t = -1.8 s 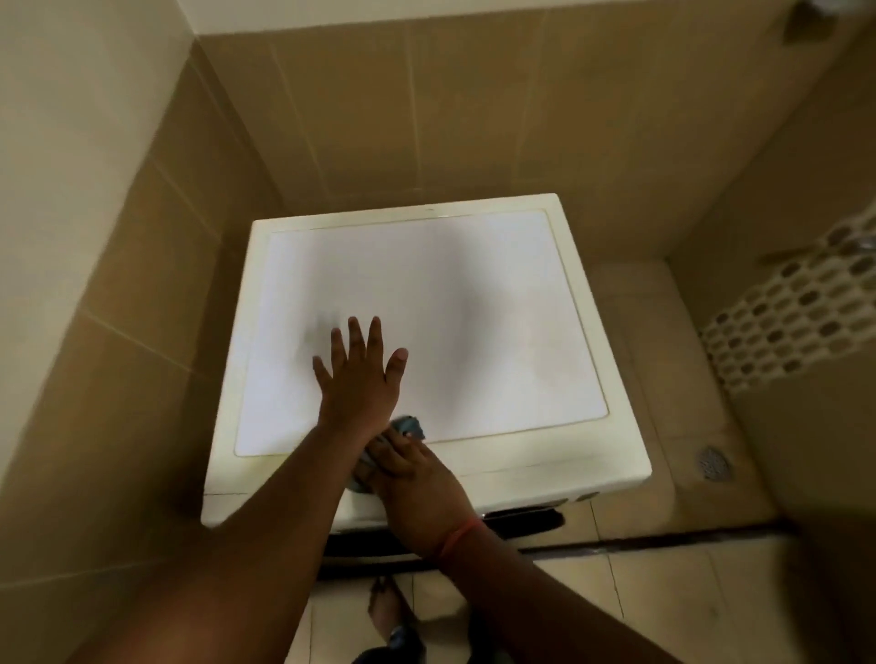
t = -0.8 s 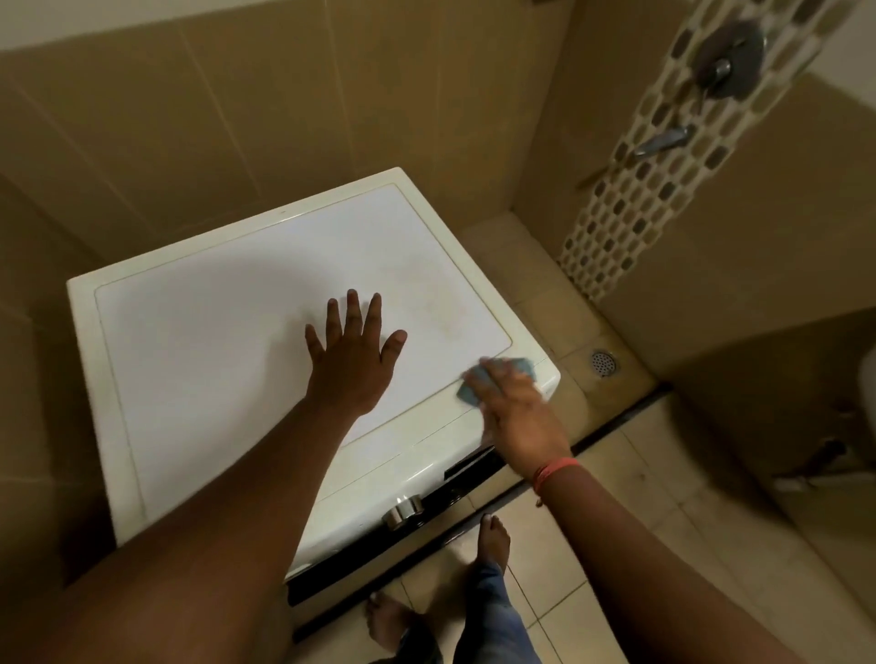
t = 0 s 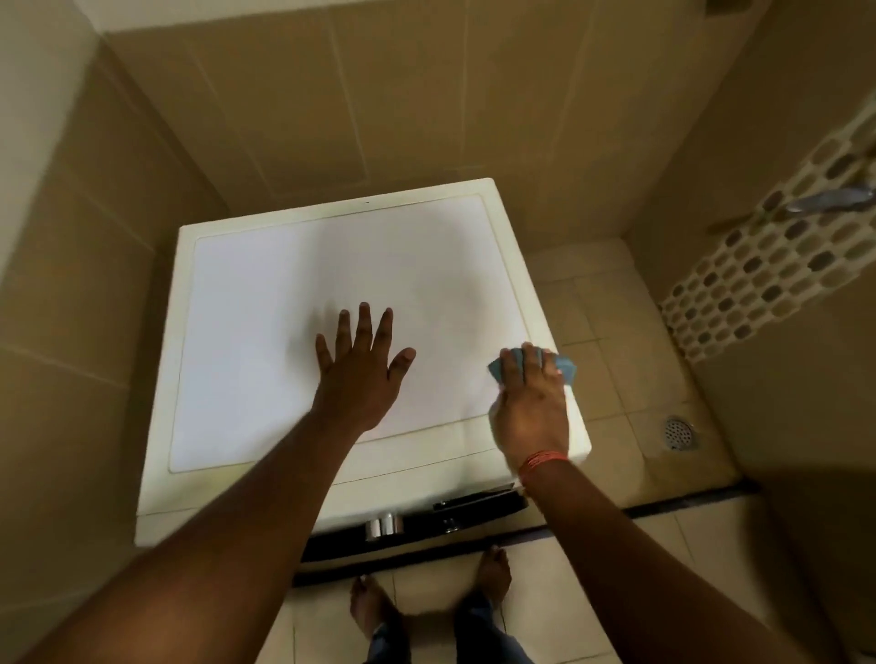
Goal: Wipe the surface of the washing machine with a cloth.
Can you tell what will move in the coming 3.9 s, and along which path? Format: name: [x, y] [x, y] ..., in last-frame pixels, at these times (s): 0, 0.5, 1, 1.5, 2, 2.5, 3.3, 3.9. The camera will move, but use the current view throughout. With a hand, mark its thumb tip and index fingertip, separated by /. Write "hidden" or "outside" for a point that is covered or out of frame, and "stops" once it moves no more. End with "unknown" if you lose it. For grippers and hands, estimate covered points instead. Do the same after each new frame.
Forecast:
blue cloth: [531, 368] [364, 411] [389, 329] [453, 400] [528, 441] [511, 460] [331, 501] [259, 510]
left hand: [408, 351]/[385, 309] [317, 385]/[295, 351] [227, 401]/[211, 368] [268, 389]/[265, 344] [288, 420]/[287, 367] [273, 489]/[251, 430] [104, 649]/[76, 594] [86, 635]/[53, 591]
right hand: [511, 398]/[502, 357] [364, 443]/[334, 420] [373, 364]/[363, 336] [455, 427]/[430, 398] [520, 466]/[508, 425] [512, 495]/[485, 446] [359, 530]/[298, 511] [301, 531]/[227, 545]

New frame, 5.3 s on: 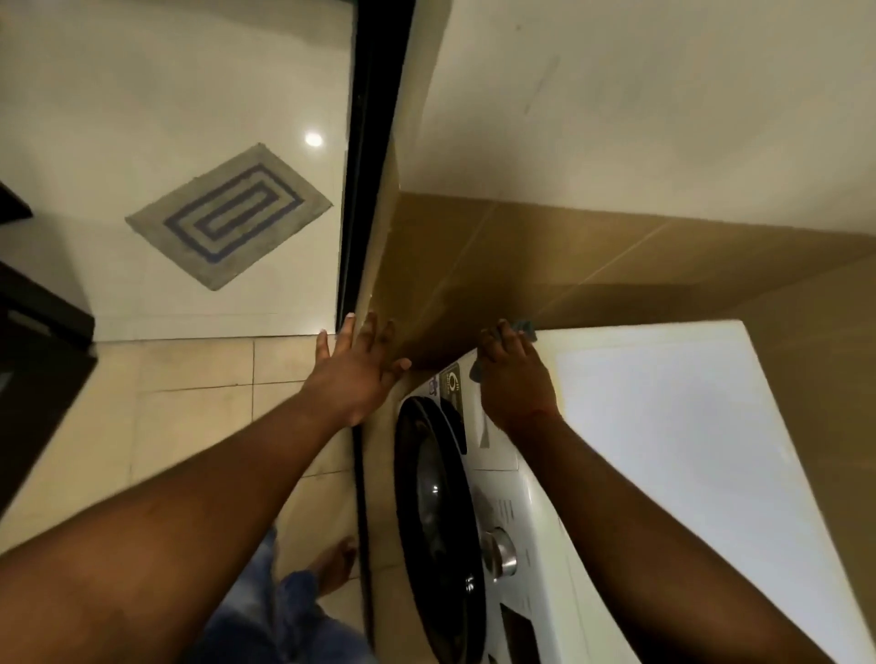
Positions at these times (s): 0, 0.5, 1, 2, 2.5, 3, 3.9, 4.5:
blue cloth: [502, 346] [460, 361] [460, 363] [480, 354] [491, 349] [486, 359] [482, 427] [470, 433]
left hand: [403, 360]/[390, 318] [368, 358]/[358, 318] [383, 338]/[374, 307] [390, 362]/[379, 325] [407, 373]/[399, 334] [414, 376]/[409, 332] [400, 411]/[394, 368] [387, 417]/[379, 374]
right hand: [491, 370]/[488, 351] [441, 385]/[432, 362] [444, 383]/[443, 364] unknown

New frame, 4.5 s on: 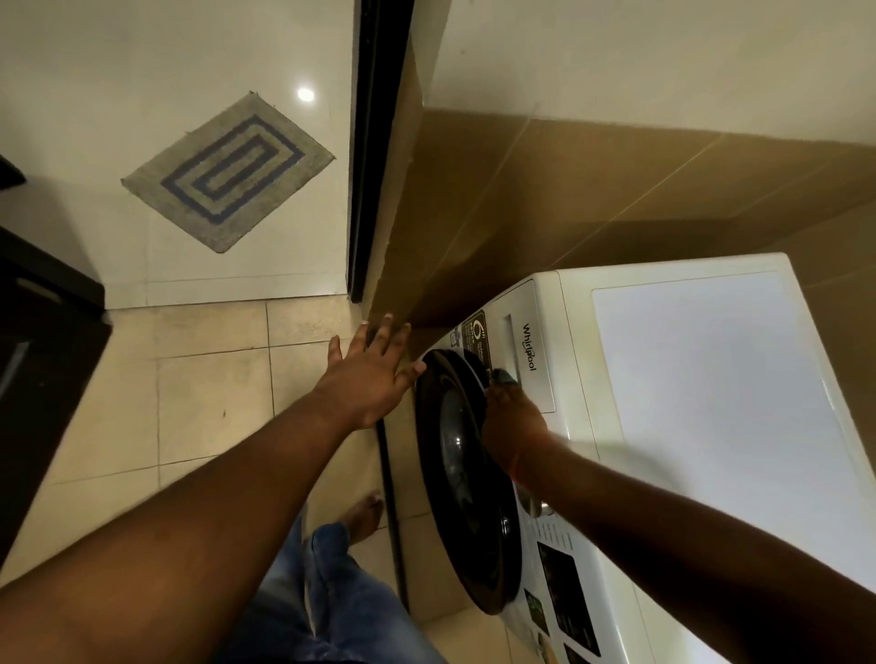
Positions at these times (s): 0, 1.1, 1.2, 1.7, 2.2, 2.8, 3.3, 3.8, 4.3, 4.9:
blue cloth: [501, 379] [561, 389] [560, 380] [581, 385] [571, 402] [594, 460] [550, 442] [531, 437] [546, 469] [577, 479]
left hand: [419, 361]/[406, 320] [449, 357]/[438, 314] [451, 351]/[440, 304] [544, 335]/[552, 281] [582, 336]/[618, 304] [634, 432]/[671, 407] [658, 448]/[699, 442] [628, 446]/[667, 449] [624, 444]/[664, 447] [614, 448]/[655, 444]
right hand: [497, 429]/[486, 396] [543, 465]/[529, 425] [543, 454]/[532, 409] [528, 441]/[540, 383] [549, 438]/[556, 378] [553, 485]/[573, 440] [534, 421]/[556, 434] [534, 441]/[531, 447] [553, 473]/[547, 475] [578, 470]/[578, 495]

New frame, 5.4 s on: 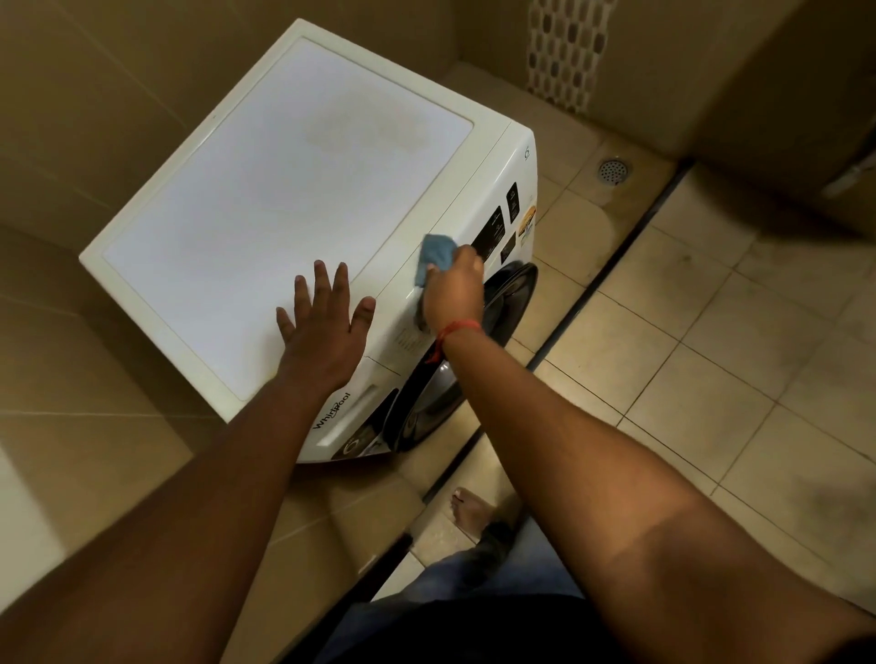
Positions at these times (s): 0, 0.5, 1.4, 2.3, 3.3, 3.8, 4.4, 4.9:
blue cloth: [435, 259] [465, 289] [371, 270] [482, 221] [522, 139] [538, 165] [522, 181] [495, 203]
left hand: [368, 304]/[340, 266] [365, 295]/[337, 261] [329, 290]/[305, 255] [375, 233]/[349, 207] [439, 163]/[404, 144] [430, 179]/[393, 164] [447, 160]/[418, 135] [385, 228]/[361, 199]
right hand: [436, 266]/[450, 256] [465, 292]/[461, 285] [385, 283]/[378, 256] [490, 231]/[491, 208] [530, 146]/[528, 133] [537, 169]/[541, 155] [524, 203]/[535, 171] [496, 221]/[501, 192]

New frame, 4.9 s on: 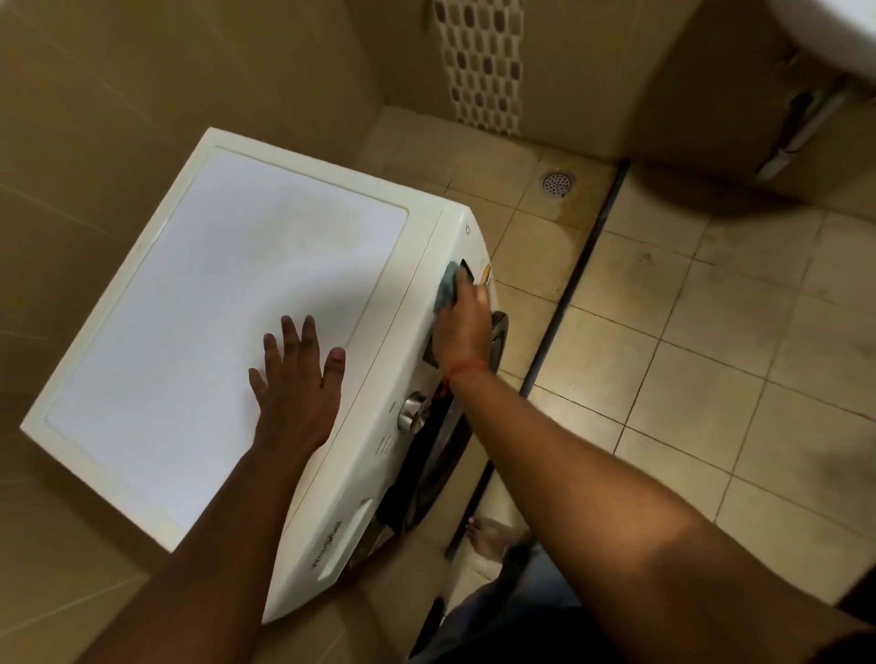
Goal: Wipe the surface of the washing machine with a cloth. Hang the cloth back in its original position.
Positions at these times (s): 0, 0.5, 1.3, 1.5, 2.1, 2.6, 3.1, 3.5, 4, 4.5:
blue cloth: [448, 286] [435, 369] [445, 252] [452, 224] [411, 352] [456, 384] [616, 305] [870, 169] outside outside
left hand: [338, 353]/[307, 319] [319, 371]/[293, 331] [321, 354]/[289, 321] [329, 333]/[296, 303] [338, 331]/[303, 302] [362, 336]/[337, 306] [607, 264]/[591, 293] [846, 134]/[815, 160] outside outside
right hand: [452, 304]/[451, 273] [440, 375]/[437, 369] [448, 267]/[438, 249] [461, 234]/[453, 214] [404, 387]/[382, 354] [490, 341]/[456, 342] [648, 272]/[626, 249] outside outside outside

